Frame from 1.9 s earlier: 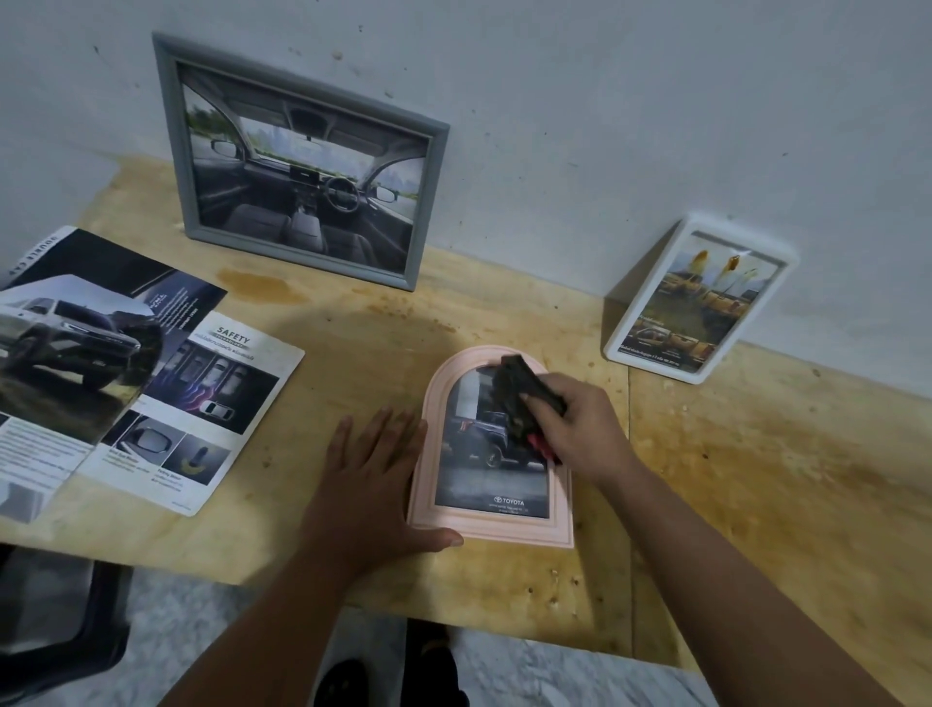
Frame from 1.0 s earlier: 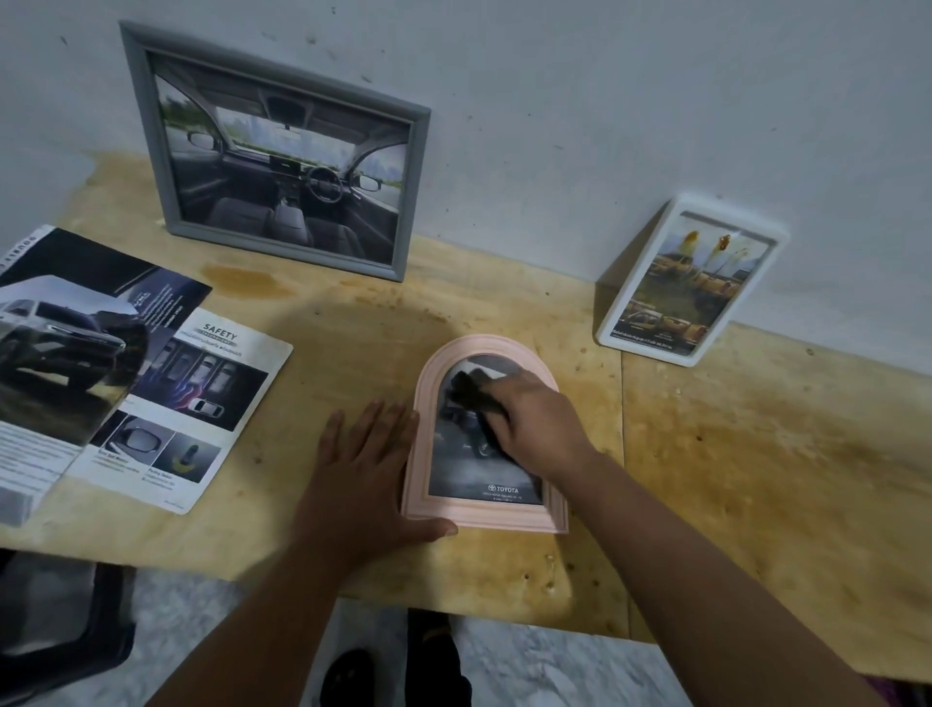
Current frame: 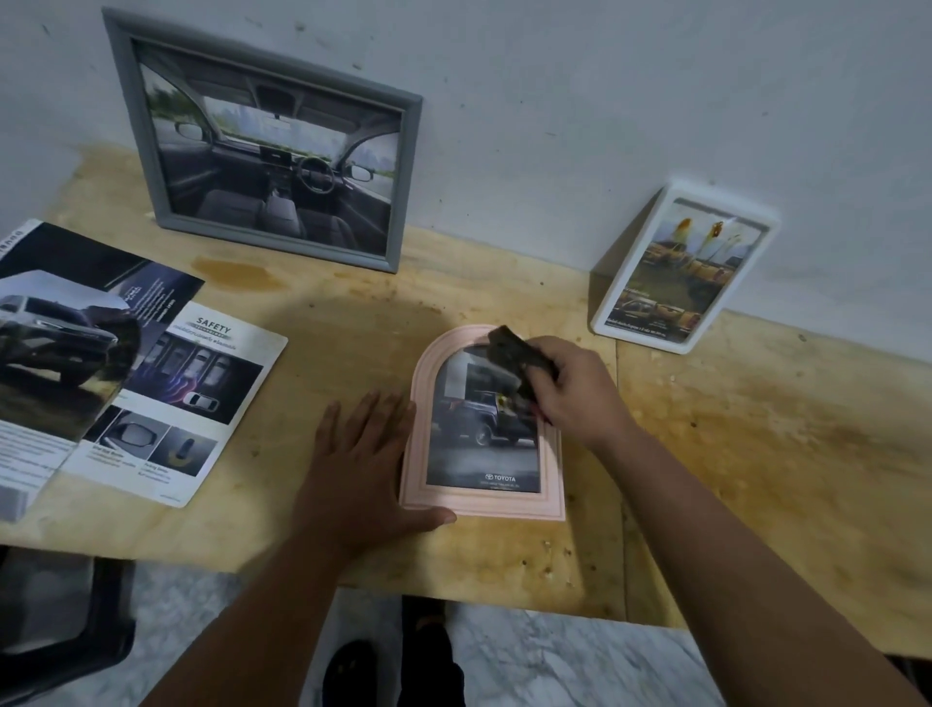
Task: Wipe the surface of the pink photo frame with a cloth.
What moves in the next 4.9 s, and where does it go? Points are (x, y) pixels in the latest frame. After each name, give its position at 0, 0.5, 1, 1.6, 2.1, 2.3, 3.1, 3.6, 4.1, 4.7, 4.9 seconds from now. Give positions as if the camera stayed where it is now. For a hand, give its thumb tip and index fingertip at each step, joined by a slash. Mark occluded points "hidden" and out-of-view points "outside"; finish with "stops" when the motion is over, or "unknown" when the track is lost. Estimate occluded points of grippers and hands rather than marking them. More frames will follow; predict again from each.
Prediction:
black and red cloth: (517, 361) (487, 438) (505, 385) (516, 379) (470, 445) (504, 371) (479, 477) (501, 383) (445, 445) (447, 430) (469, 427)
right hand: (531, 367)/(514, 356) (510, 467)/(490, 435) (525, 398)/(508, 374) (534, 380)/(516, 360) (484, 449)/(464, 429) (521, 382)/(508, 351) (491, 481)/(478, 472) (520, 379)/(511, 364) (462, 463)/(439, 440) (467, 457)/(444, 439) (495, 437)/(466, 412)

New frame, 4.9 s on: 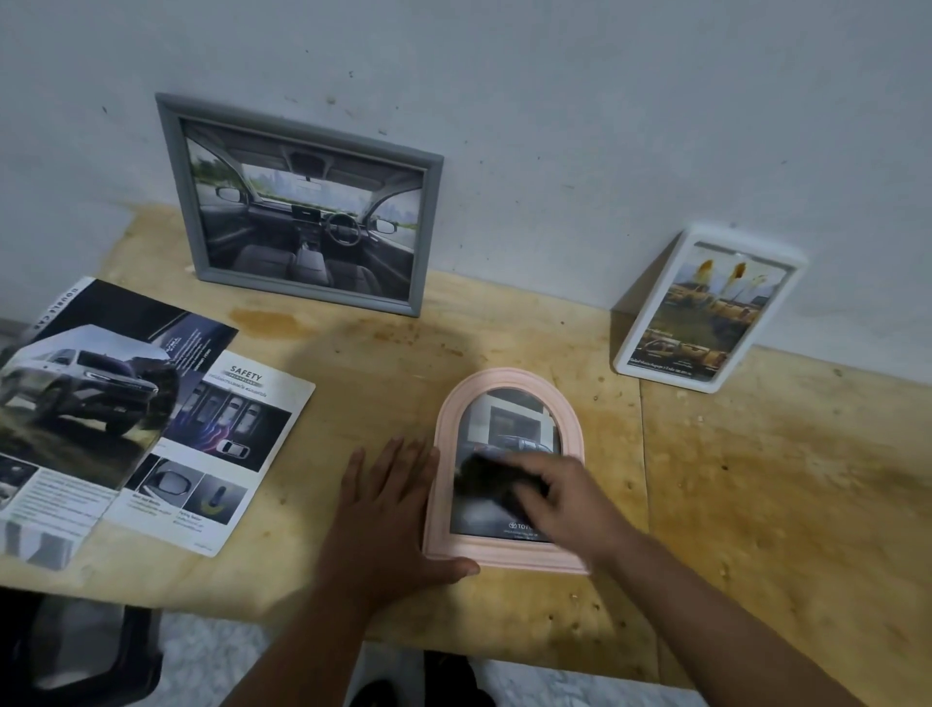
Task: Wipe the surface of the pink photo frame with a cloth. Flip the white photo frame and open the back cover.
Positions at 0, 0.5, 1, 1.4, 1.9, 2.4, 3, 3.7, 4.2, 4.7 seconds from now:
pink arched photo frame: (507, 464) (507, 464) (507, 464) (507, 464) (505, 473) (519, 415) (538, 270) stops
black and red cloth: (491, 480) (475, 473) (605, 478) (706, 536) (712, 531) stops
white photo frame: (709, 309) (709, 309) (709, 309) (709, 309) (709, 309) (709, 309) (709, 309) (711, 314) (703, 365) (550, 397)
double-sided car picture: (709, 312) (709, 312) (709, 312) (709, 312) (709, 312) (709, 312) (709, 312) (711, 314) (702, 365) (549, 397)
left hand: (473, 569)/(431, 458) (474, 564)/(430, 459) (478, 568)/(431, 470) (474, 538)/(433, 442) (492, 438)/(452, 468) (503, 379)/(485, 412) (528, 250)/(475, 243) (686, 341)/(644, 323) (659, 355)/(672, 349) (498, 403)/(502, 402)
right hand: (517, 486)/(488, 460) (501, 495)/(479, 469) (621, 470)/(608, 456) (716, 543)/(735, 534) (570, 473)/(574, 463) (575, 408)/(574, 402) (590, 295)/(607, 271) (794, 321)/(786, 314) (792, 339)/(762, 345) (661, 389)/(633, 395)

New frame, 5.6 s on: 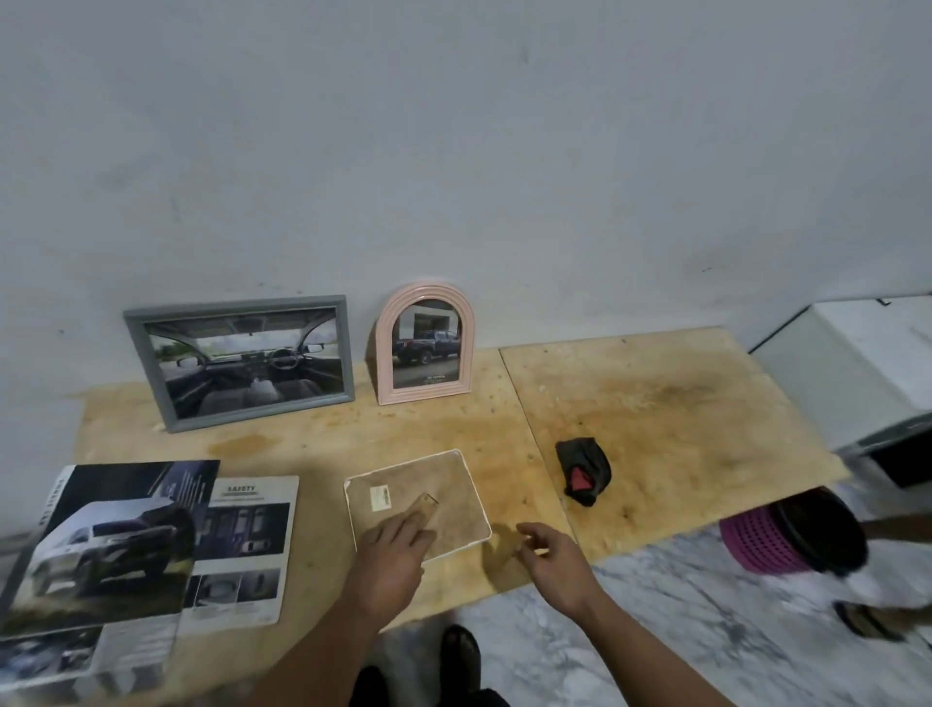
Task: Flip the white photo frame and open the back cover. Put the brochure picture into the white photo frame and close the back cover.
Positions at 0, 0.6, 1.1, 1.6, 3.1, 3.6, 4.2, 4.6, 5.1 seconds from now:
white photo frame: (418, 510) (422, 509) (435, 496) stops
brown frame back cover: (418, 509) (419, 512) (428, 504) (430, 504) (431, 505) (438, 502) (446, 502) (473, 491) (540, 426)
left hand: (407, 612)/(421, 562) (388, 547)/(361, 541) (429, 554)/(369, 520) (421, 555)/(366, 511) (420, 554)/(365, 511) (427, 553)/(365, 510) (425, 559)/(376, 521) (423, 557)/(378, 521) (418, 551)/(368, 509)
right hand: (517, 548)/(515, 532) (466, 494)/(463, 488) (474, 458)/(471, 446) (458, 449)/(466, 447) (478, 466)/(477, 463) (489, 465)/(485, 462) (500, 461)/(492, 460) (525, 460)/(522, 454) (588, 393)/(578, 389)

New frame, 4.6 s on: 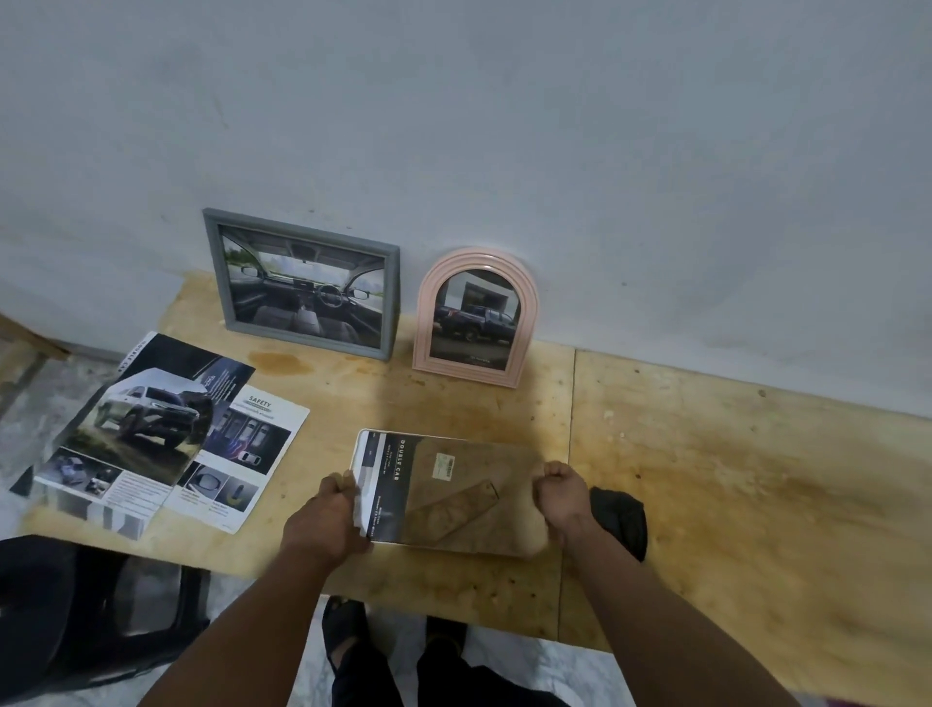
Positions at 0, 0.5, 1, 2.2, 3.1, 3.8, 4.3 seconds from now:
brown frame back cover: (475, 496) (586, 457) (640, 440) (625, 438) stops
double-sided car picture: (387, 487) (387, 487) (387, 487) (387, 487) (414, 492) (413, 492) (409, 463)
left hand: (377, 543)/(354, 485) (375, 535)/(350, 469) (376, 538)/(349, 468) (382, 537)/(347, 470) (384, 536)/(349, 468) (382, 538)/(349, 470) (333, 487)/(338, 478)
right hand: (540, 492)/(536, 485) (660, 448)/(649, 436) (720, 431)/(726, 414) (451, 502)/(486, 449) (448, 505)/(482, 450) (448, 503)/(467, 450) (467, 473)/(477, 429)

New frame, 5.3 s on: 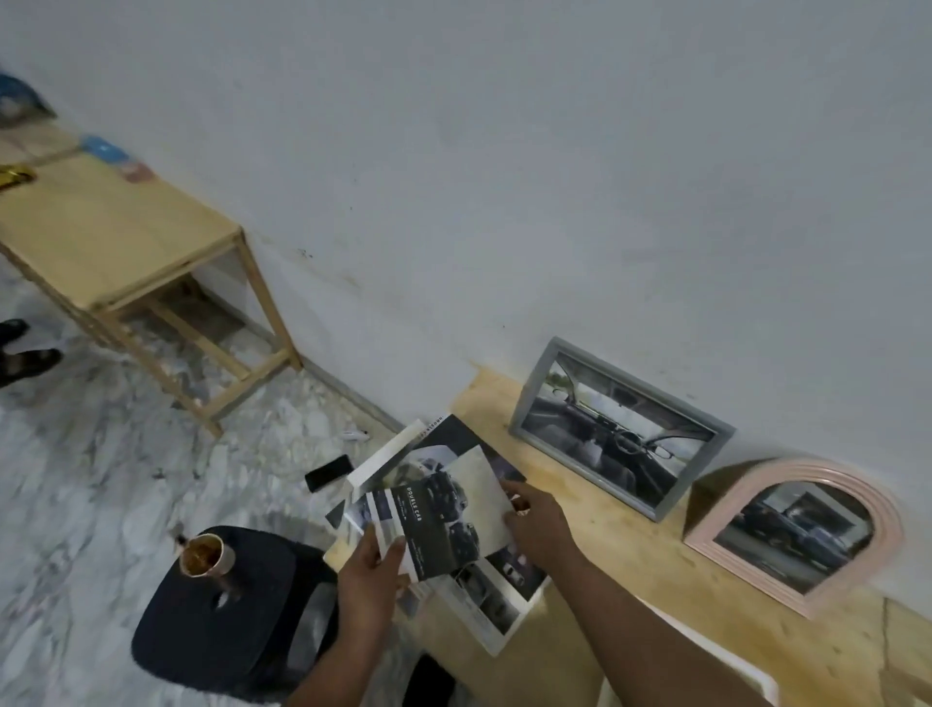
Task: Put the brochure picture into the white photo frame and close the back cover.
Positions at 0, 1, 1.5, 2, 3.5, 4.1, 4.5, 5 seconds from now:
white photo frame: (699, 678) (699, 678) (699, 678) (699, 678) (685, 697) stops
brown frame back cover: (910, 671) (910, 671) (910, 671) (910, 671) (910, 671) (910, 671) (910, 671) outside
white safety brochure picture: (495, 590) (501, 575) (599, 578) (682, 642) (692, 698) stops
left hand: (403, 543)/(377, 524) (409, 602)/(409, 555) (516, 520)/(504, 550) (613, 599)/(620, 596) (645, 702)/(612, 636) outside/(621, 631) outside/(612, 621) outside/(619, 622)
right hand: (513, 521)/(496, 492) (519, 565)/(544, 522) (628, 588)/(644, 584) (767, 678)/(763, 671) outside outside/(798, 705) outside outside

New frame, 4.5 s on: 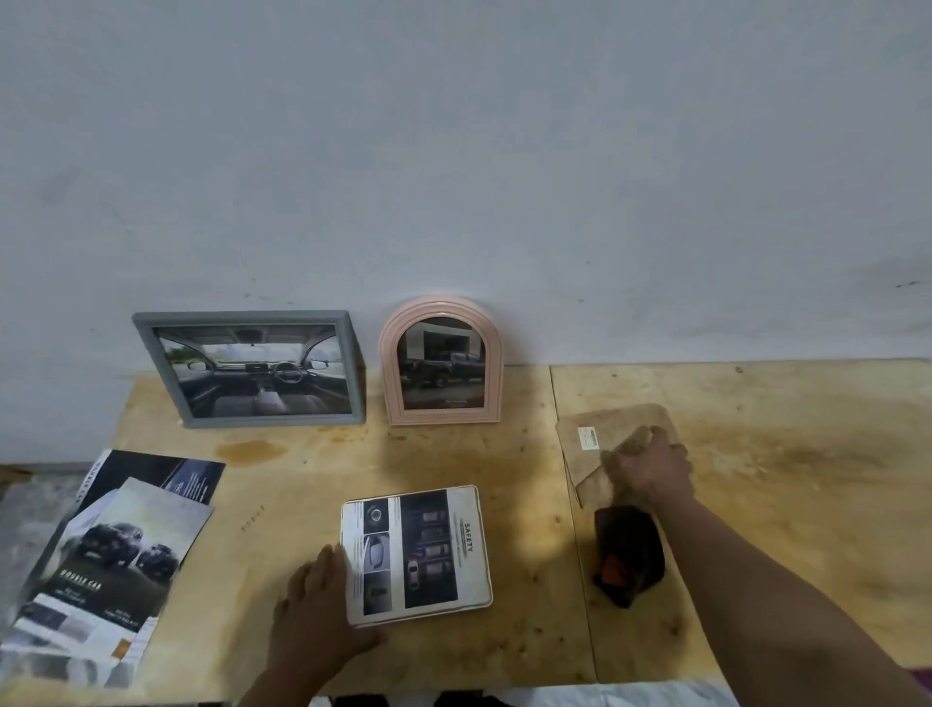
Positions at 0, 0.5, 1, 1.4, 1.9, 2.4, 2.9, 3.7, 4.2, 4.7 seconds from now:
white photo frame: (417, 555) (417, 555) (417, 555) (417, 555) (417, 555) (434, 546) stops
brown frame back cover: (617, 455) (620, 453) (620, 455) (626, 449) (576, 456) (453, 540) (438, 547) stops
left hand: (391, 627)/(334, 541) (388, 622)/(337, 538) (389, 617)/(336, 539) (390, 618)/(339, 541) (382, 619)/(333, 547) (393, 617)/(360, 538) (386, 621)/(361, 541) (386, 611)/(362, 541) (386, 598)/(353, 537) (384, 596)/(383, 506)
right hand: (607, 445)/(648, 439) (600, 472)/(672, 439) (599, 471)/(678, 446) (617, 465)/(689, 432) (571, 472)/(640, 425) (456, 555)/(509, 491) (448, 562)/(502, 507) (464, 548)/(507, 497) (470, 549)/(472, 496) (488, 556)/(473, 494)

